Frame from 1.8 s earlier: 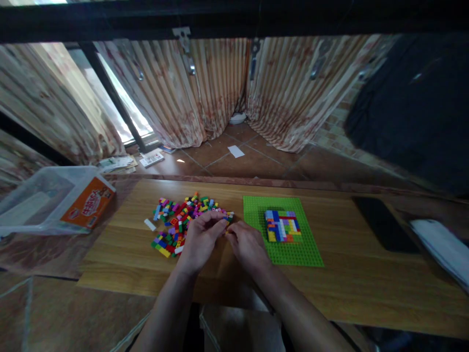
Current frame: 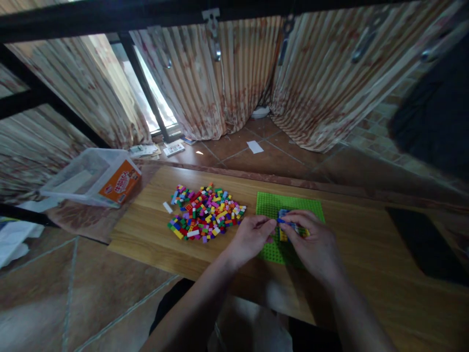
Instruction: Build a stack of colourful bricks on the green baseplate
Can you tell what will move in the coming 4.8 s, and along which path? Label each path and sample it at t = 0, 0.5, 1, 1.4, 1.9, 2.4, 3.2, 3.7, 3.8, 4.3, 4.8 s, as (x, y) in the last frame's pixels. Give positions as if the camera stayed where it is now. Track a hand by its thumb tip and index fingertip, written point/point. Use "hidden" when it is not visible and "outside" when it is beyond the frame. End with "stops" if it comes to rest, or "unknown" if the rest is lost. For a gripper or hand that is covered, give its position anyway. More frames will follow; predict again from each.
small blue brick: (280, 221) (269, 223) (268, 226) hidden hidden hidden (243, 234) (231, 229) (229, 228) hidden hidden
left hand: (282, 220)/(277, 234) (269, 222)/(269, 233) (266, 224)/(265, 234) (266, 222)/(266, 233) (266, 223)/(267, 233) (263, 220)/(261, 232) (195, 187)/(199, 198) (157, 188)/(163, 191) (156, 188)/(161, 191) (148, 188)/(152, 191) (152, 188)/(155, 191)
right hand: (283, 222)/(280, 222) (269, 228)/(267, 221) (264, 229)/(262, 223) (264, 228)/(262, 224) (263, 229)/(263, 223) (263, 229)/(263, 226) (245, 235)/(240, 236) (232, 231)/(228, 227) (229, 230)/(226, 226) (195, 236)/(192, 234) (192, 231)/(190, 235)

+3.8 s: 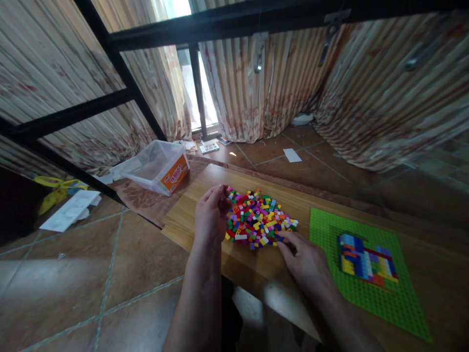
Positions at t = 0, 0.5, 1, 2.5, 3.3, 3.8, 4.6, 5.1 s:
white brick: (240, 237) (241, 237) hidden (363, 236) (364, 260) (423, 271) (373, 262) (298, 258)
left hand: (226, 186)/(227, 189) (218, 185)/(219, 188) (221, 185)/(222, 188) (273, 224)/(273, 229) (332, 260)/(336, 263) (345, 272)/(349, 264) (340, 264)/(347, 260) (258, 204)/(261, 203)
right hand: (281, 242)/(275, 236) (248, 240)/(242, 236) (244, 234)/(240, 237) (376, 236)/(368, 227) (375, 267)/(366, 268) (444, 282)/(423, 271) (387, 272)/(376, 265) (306, 258)/(294, 255)

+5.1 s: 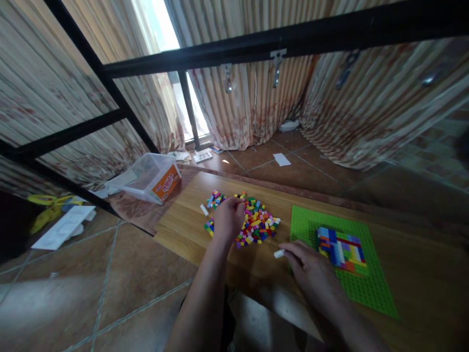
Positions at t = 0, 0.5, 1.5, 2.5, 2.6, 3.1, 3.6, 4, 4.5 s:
white brick: (279, 253) (268, 243) (265, 238) stops
long white brick: (204, 209) (205, 208) hidden (279, 228) (280, 228) (292, 228) (289, 230) (290, 230) (273, 233)
left hand: (242, 205)/(245, 205) (210, 211)/(204, 206) unknown
right hand: (286, 252)/(276, 250) (275, 243)/(269, 241) (277, 236)/(271, 237) (288, 235)/(279, 226) (290, 234)/(281, 230) (301, 233)/(292, 228) (299, 235)/(290, 232) (296, 235)/(292, 235) (278, 244)/(274, 243)

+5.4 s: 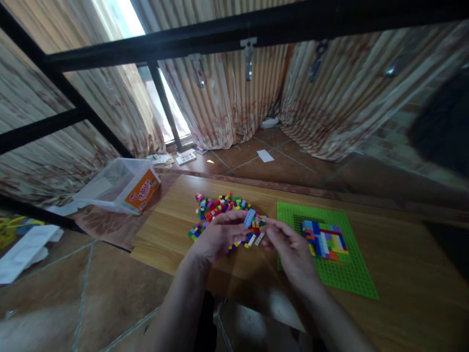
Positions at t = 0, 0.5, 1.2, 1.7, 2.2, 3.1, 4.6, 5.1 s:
long light blue brick: (249, 218) (270, 221) (239, 210) (258, 224) (268, 241) hidden (225, 242) (225, 242)
left hand: (248, 227)/(250, 216) (281, 230)/(278, 235) (246, 213)/(241, 223) (258, 223)/(252, 241) (269, 227)/(265, 241) (236, 221)/(237, 219) unknown
right hand: (268, 229)/(263, 224) (274, 226)/(271, 224) (263, 229)/(258, 229) (267, 228)/(260, 215) (272, 246)/(265, 245) (269, 240)/(261, 241) (256, 247)/(251, 240) (255, 251)/(250, 241)

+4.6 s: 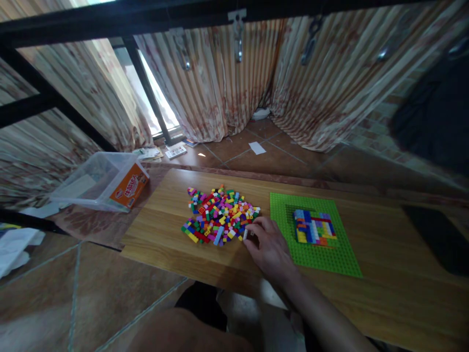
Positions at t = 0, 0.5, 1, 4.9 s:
white brick: (245, 235) (246, 236) (294, 233) (248, 228)
right hand: (249, 238)/(244, 232) (248, 242)/(243, 233) (297, 239)/(293, 228) (215, 235)/(212, 235)

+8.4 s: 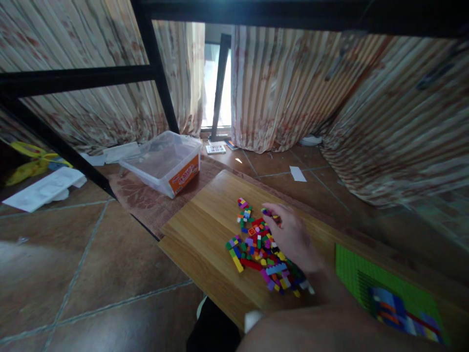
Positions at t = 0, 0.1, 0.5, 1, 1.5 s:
purple and green brick piece: (268, 212) (281, 216) (347, 261) (356, 275) (348, 284)
right hand: (266, 217)/(261, 209) (284, 221)/(279, 210) (348, 270)/(346, 247) (357, 278)/(345, 261) (353, 278)/(337, 266)

